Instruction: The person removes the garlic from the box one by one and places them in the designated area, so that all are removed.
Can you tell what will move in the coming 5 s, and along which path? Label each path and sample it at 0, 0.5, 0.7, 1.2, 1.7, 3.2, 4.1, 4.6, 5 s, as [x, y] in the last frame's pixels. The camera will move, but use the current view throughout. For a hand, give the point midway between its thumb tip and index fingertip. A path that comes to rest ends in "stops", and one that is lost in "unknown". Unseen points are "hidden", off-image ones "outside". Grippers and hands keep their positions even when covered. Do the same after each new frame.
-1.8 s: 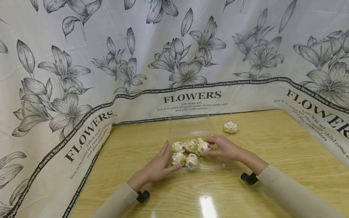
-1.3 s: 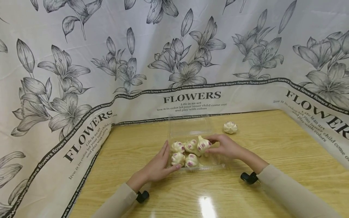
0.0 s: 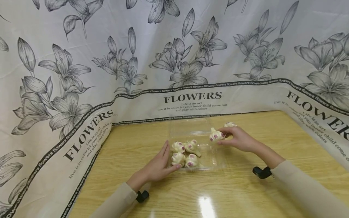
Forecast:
white garlic bulb with purple streaks: [216, 136] [225, 134] [229, 133] [239, 127] [246, 124] stops
right hand: [222, 137] [230, 135] [234, 134] [243, 129] [251, 124] [252, 124] [255, 124] [247, 126] [240, 130]

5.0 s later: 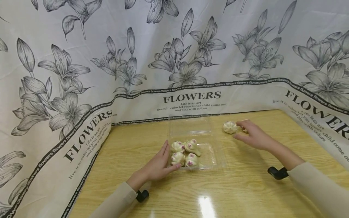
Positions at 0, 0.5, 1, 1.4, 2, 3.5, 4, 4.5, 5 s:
white garlic bulb with purple streaks: [191, 160] [191, 160] [191, 160] [191, 160] [191, 160] [197, 159] [198, 161] [199, 159] [201, 153]
right hand: [239, 129] [228, 136] [217, 145] [209, 150] [198, 158] [200, 157] [201, 158] [202, 157] [204, 151]

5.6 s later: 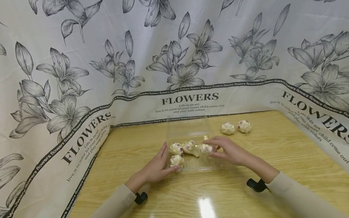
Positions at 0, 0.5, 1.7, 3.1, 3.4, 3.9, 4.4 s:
white garlic bulb with purple streaks: [207, 149] [217, 143] [246, 131] [260, 125] stops
right hand: [212, 148] [220, 143] [249, 131] [262, 123] [263, 122] stops

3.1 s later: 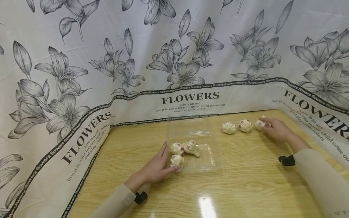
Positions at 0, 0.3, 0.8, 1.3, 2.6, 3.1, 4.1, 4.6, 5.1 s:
right hand: [263, 122] [264, 121] [265, 121] [266, 119] [273, 119] [275, 118] [246, 125] [233, 131] [221, 136]

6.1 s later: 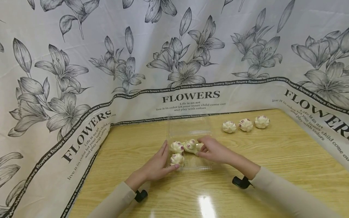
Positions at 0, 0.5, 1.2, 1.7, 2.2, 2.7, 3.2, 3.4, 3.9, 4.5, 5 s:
white garlic bulb with purple streaks: [190, 145] [190, 145] [190, 143] [191, 145] [192, 149] [191, 151] [192, 152] [193, 152] [197, 147] [210, 142] [220, 140]
right hand: [202, 146] [197, 148] [194, 145] [196, 145] [197, 148] [194, 152] [196, 152] [197, 150] [201, 148] [214, 143] [225, 139]

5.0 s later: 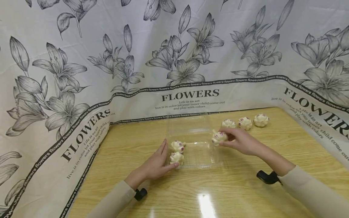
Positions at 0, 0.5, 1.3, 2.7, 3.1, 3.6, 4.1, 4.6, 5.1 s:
white garlic bulb with purple streaks: [220, 139] [230, 139] [233, 141] stops
right hand: [224, 138] [233, 138] [237, 139] [227, 140] [213, 149] [197, 154] [186, 156] [181, 157] [181, 157]

